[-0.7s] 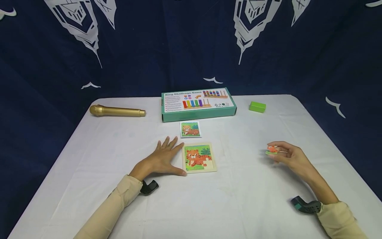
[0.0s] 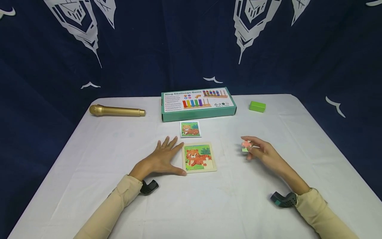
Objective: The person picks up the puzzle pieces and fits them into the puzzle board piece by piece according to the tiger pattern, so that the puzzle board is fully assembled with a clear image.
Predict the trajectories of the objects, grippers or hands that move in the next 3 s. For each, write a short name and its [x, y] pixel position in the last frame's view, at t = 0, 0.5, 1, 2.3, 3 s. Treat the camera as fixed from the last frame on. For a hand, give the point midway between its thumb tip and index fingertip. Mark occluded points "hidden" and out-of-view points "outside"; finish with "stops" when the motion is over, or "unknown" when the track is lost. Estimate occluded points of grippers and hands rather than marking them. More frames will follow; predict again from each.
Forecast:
orange and green puzzle piece: [246, 146] [227, 152] [219, 156] [209, 163] [209, 164]
right hand: [249, 143] [233, 151] [225, 154] [216, 163] [215, 163]

